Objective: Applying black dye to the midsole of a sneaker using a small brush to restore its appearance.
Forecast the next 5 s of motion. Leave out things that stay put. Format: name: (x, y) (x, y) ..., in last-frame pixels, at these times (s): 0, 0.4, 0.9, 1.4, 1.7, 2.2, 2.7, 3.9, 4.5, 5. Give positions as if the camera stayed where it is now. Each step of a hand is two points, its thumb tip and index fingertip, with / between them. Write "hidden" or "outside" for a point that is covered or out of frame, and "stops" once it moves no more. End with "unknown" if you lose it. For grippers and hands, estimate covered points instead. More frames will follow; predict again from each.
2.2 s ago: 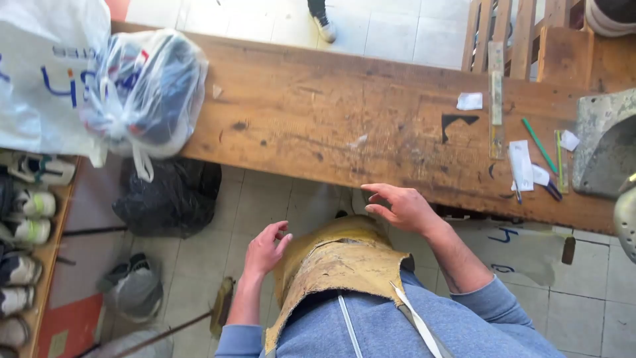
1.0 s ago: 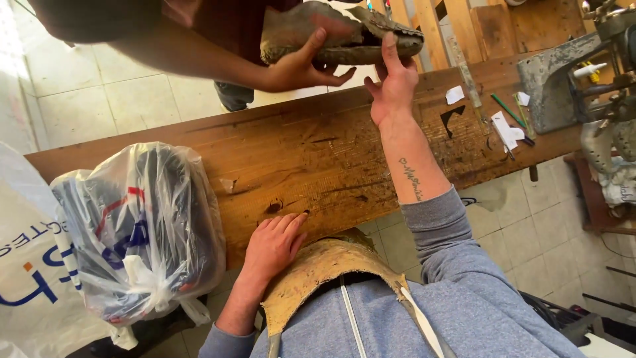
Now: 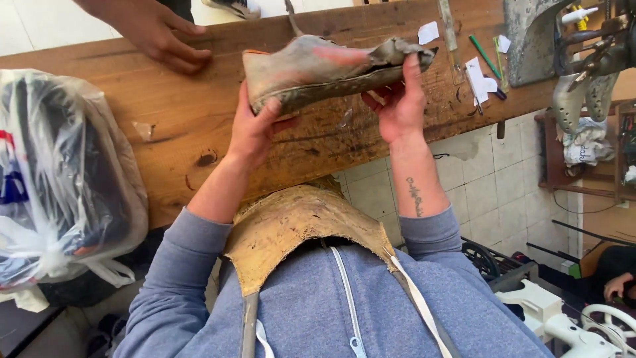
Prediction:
worn grey and orange soccer shoe: (333, 72) (357, 97) (368, 104) (359, 99) (343, 108) (328, 111) (325, 112) (340, 90) (354, 105) (350, 109)
left hand: (276, 103)/(263, 72) (312, 156)/(286, 95) (315, 167)/(309, 105) (375, 142)/(327, 62) (348, 126)/(330, 61) (331, 103)/(327, 71) (322, 103)/(324, 85) (327, 90)/(328, 78) (351, 138)/(337, 97) (340, 134)/(336, 108)
right hand: (411, 61)/(388, 56) (428, 94)/(419, 79) (409, 83)/(393, 68) (384, 85)/(381, 59) (363, 93)/(369, 64) (361, 84)/(357, 60) (359, 86)/(359, 62) (368, 97)/(377, 72) (344, 107)/(359, 86) (342, 100)/(353, 93)

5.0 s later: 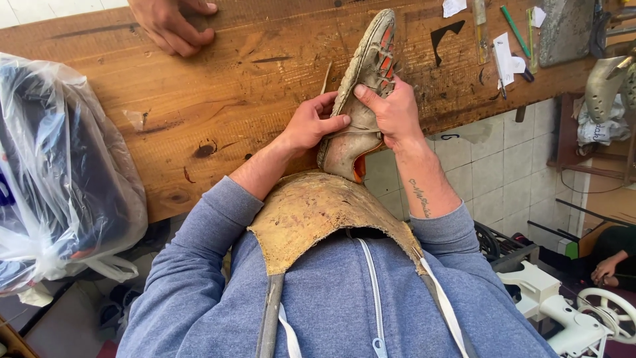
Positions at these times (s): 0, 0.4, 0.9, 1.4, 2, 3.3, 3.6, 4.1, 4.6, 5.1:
worn grey and orange soccer shoe: (360, 94) (363, 93) (360, 81) (355, 93) (345, 96) (358, 97) (362, 99) (362, 105) (362, 103) (371, 103)
left hand: (348, 121)/(344, 91) (351, 121)/(351, 94) (334, 89)/(343, 84) (323, 81)/(336, 83) (351, 106)/(344, 76) (368, 70)/(360, 7) (404, 81)/(405, 29) (396, 51)/(397, 32) (382, 51)/(381, 41) (386, 64)/(388, 66)
right hand: (352, 85)/(364, 76) (353, 89)/(364, 76) (376, 88)/(374, 62) (397, 78)/(383, 54) (381, 81)/(377, 55) (432, 31)/outside (431, 38)/(399, 5) (417, 46)/(403, 13) (413, 49)/(403, 13) (416, 56)/(402, 19)

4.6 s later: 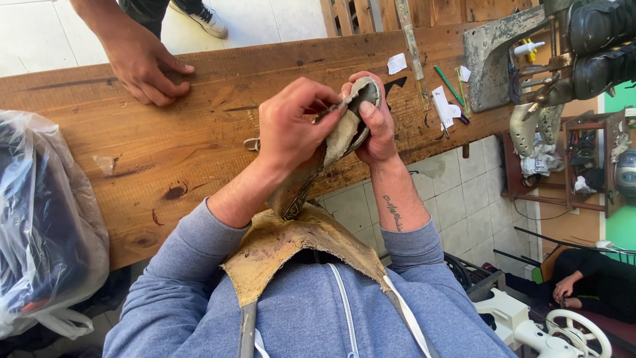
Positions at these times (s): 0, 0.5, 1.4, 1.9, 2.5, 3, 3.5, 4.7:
worn grey and orange soccer shoe: (326, 147) (333, 148) (358, 136) (369, 132) (303, 85) (304, 34) outside hidden
left hand: (339, 106)/(337, 98) (342, 116)/(344, 117) (316, 155)/(317, 138) (321, 183)/(314, 139) (295, 151)/(271, 118) (255, 184)/(245, 154) (217, 198)/(220, 191) (247, 214)/(246, 212)
right hand: (364, 104)/(354, 76) (367, 109)/(354, 81) (425, 113)/(386, 78) (413, 72)/(402, 36) (308, 163)/(326, 117) (327, 105)/(329, 52) (310, 62)/(310, 9) (306, 229)/(302, 231)

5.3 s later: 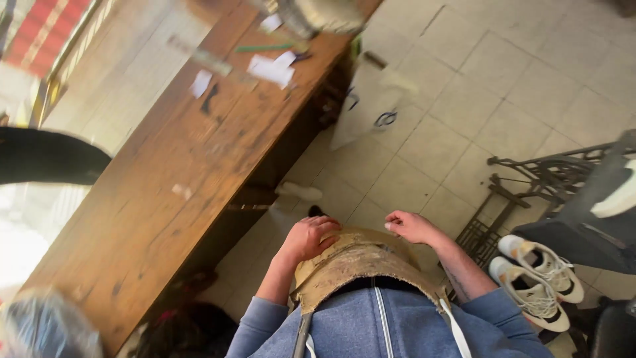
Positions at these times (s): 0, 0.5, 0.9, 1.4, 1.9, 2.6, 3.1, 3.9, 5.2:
left hand: (338, 237)/(338, 229) (426, 139)/(427, 129) (523, 21)/(531, 6) outside outside outside outside outside outside
right hand: (388, 227)/(387, 222) (503, 159)/(501, 161) (535, 113)/(534, 112) outside outside outside outside outside unknown

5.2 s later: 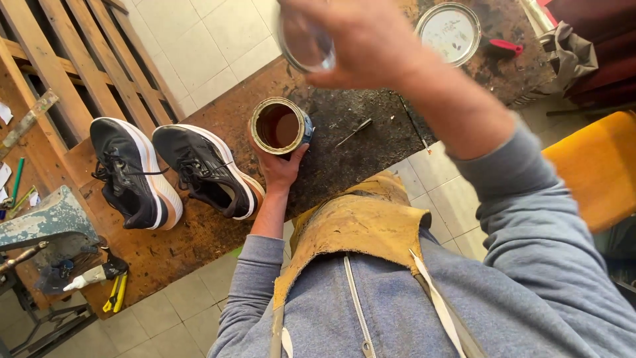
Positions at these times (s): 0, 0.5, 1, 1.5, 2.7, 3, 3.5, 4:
black sneaker with white and peach sole: (208, 170) (208, 170) (208, 170) (206, 171) (253, 210) (255, 213) (258, 206) (259, 203)
small thin paintbrush: (413, 122) (414, 123) (414, 123) (414, 156) (307, 201) (310, 205) (311, 191) (353, 208)
left hand: (304, 144)/(249, 125) (303, 145)/(246, 131) (268, 201)/(249, 193) (202, 199)/(176, 193) (260, 240)/(265, 214) (251, 223)/(253, 216) (247, 212)/(252, 207) (255, 206)/(252, 204)

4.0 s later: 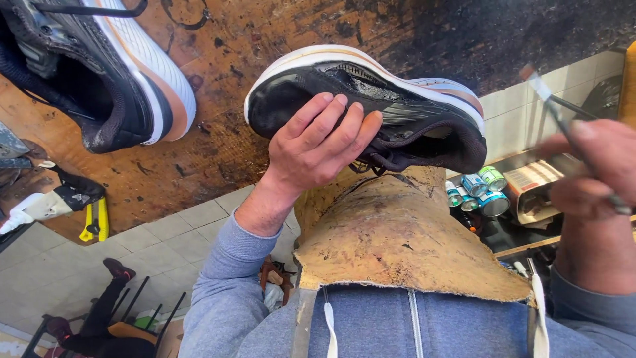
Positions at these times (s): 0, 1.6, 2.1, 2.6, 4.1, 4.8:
black sneaker with white and peach sole: (365, 107) (366, 104) (368, 103) (362, 97) (341, 93) (342, 91)
small thin paintbrush: (571, 137) hidden hidden (479, 110) (402, 95) (377, 88)
left hand: (376, 119)/(377, 116) (374, 116)/(377, 114) (380, 109)/(376, 109) (377, 114)/(386, 105) (365, 123)/(378, 103) (366, 120)/(379, 101)

